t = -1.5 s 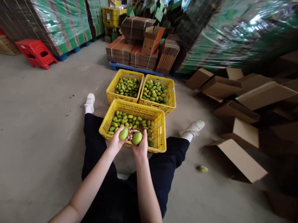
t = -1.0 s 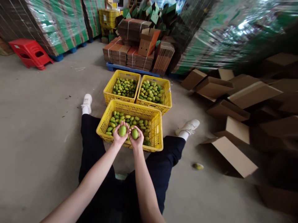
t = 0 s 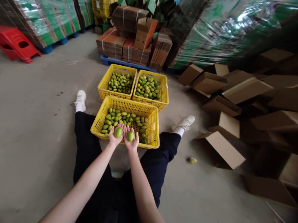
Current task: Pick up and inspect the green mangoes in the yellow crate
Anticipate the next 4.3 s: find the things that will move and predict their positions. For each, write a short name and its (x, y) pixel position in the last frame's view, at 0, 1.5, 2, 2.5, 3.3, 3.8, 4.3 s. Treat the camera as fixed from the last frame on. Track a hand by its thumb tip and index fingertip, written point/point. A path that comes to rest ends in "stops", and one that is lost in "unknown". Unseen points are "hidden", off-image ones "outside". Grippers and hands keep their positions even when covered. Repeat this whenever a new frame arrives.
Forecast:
green mango: (118, 133) (110, 158) hidden hidden hidden hidden hidden
left hand: (115, 127)/(120, 123) (114, 152)/(114, 151) unknown
right hand: (136, 131)/(132, 129) (137, 146)/(131, 143) (152, 157)/(148, 153) (145, 155)/(145, 154) (123, 137)/(125, 135) unknown

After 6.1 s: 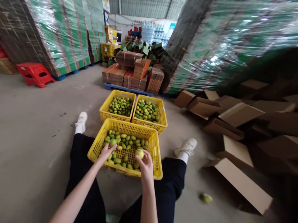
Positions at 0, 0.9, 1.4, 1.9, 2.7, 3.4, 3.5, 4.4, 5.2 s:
bright green mango: hidden (118, 154) (118, 166) (121, 162) (115, 160) (114, 160) (113, 160) (112, 162) (118, 156)
yellow-green mango: (139, 154) (129, 157) (128, 170) (134, 162) (134, 161) (131, 163) (132, 166) (127, 164) (128, 159)
right hand: (137, 156)/(141, 151) (125, 165)/(132, 151) (131, 165)/(130, 161) (129, 170)/(141, 160) (139, 155)/(131, 153) (139, 154)/(132, 156) (138, 156)/(132, 159) (130, 155)/(127, 157) (129, 156)/(129, 155)

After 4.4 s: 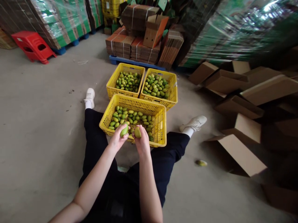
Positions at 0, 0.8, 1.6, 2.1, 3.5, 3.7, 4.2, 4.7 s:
bright green mango: (124, 130) (128, 128) stops
right hand: (141, 125)/(137, 126) (138, 128)/(138, 127) (140, 127)/(136, 127) (140, 127)/(136, 128) (141, 127)/(138, 128) (139, 127)/(137, 128) (141, 127)/(139, 124) (136, 131)/(138, 127)

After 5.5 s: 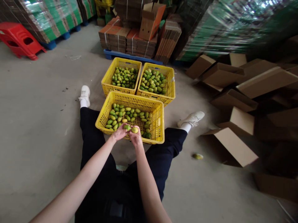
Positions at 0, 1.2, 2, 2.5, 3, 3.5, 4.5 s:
left hand: (128, 130)/(126, 125) (124, 123)/(128, 124) (127, 129)/(128, 120) (125, 132)/(124, 125) (125, 132)/(125, 125) (124, 123)/(128, 124) (124, 122)/(128, 123)
right hand: (130, 133)/(135, 127) (138, 124)/(132, 128) (134, 129)/(134, 127) (132, 133)/(135, 125) (133, 132)/(136, 126) (138, 125)/(133, 127) (139, 125)/(133, 126)

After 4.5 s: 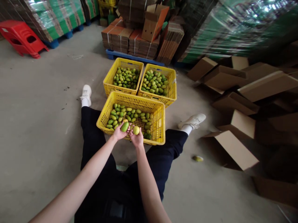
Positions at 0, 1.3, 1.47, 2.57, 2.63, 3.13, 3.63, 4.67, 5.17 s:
bright green mango: (125, 127) (118, 149) (119, 144) (137, 127) (139, 122) (158, 75) hidden hidden hidden
yellow-green mango: (136, 130) (132, 112) (130, 78) hidden hidden hidden hidden hidden hidden
light green mango: hidden hidden hidden hidden hidden hidden hidden (138, 119) (126, 126)
left hand: (125, 122)/(129, 123) (121, 142)/(122, 141) (121, 139)/(122, 138) (142, 118)/(143, 119) unknown
right hand: (140, 126)/(134, 126) (136, 103)/(133, 105) (134, 85)/(129, 87) (140, 131)/(138, 132) (140, 131)/(138, 132) (142, 131)/(139, 131) (141, 133)/(140, 133) (136, 119)/(136, 118) (130, 125)/(130, 127)

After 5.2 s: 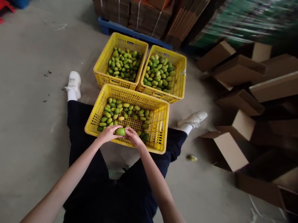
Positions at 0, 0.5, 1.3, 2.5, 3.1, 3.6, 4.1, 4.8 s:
light green mango: (121, 131) (122, 132) (121, 131) (128, 135) (122, 128) (117, 129) stops
dark green mango: (145, 138) (144, 139) (144, 139) (133, 134) (132, 133) (131, 134) stops
left hand: (121, 137)/(123, 128) (122, 137)/(123, 127) (122, 135)/(122, 127) (127, 142)/(127, 134) (123, 126)/(124, 126) (116, 125)/(120, 125) (116, 123)/(120, 127) (121, 130)/(121, 127)
right hand: (125, 131)/(125, 131) (141, 127)/(142, 126) (139, 130)/(139, 129) (136, 129)/(136, 128) (135, 126)/(132, 127) (134, 128)/(132, 130) stops

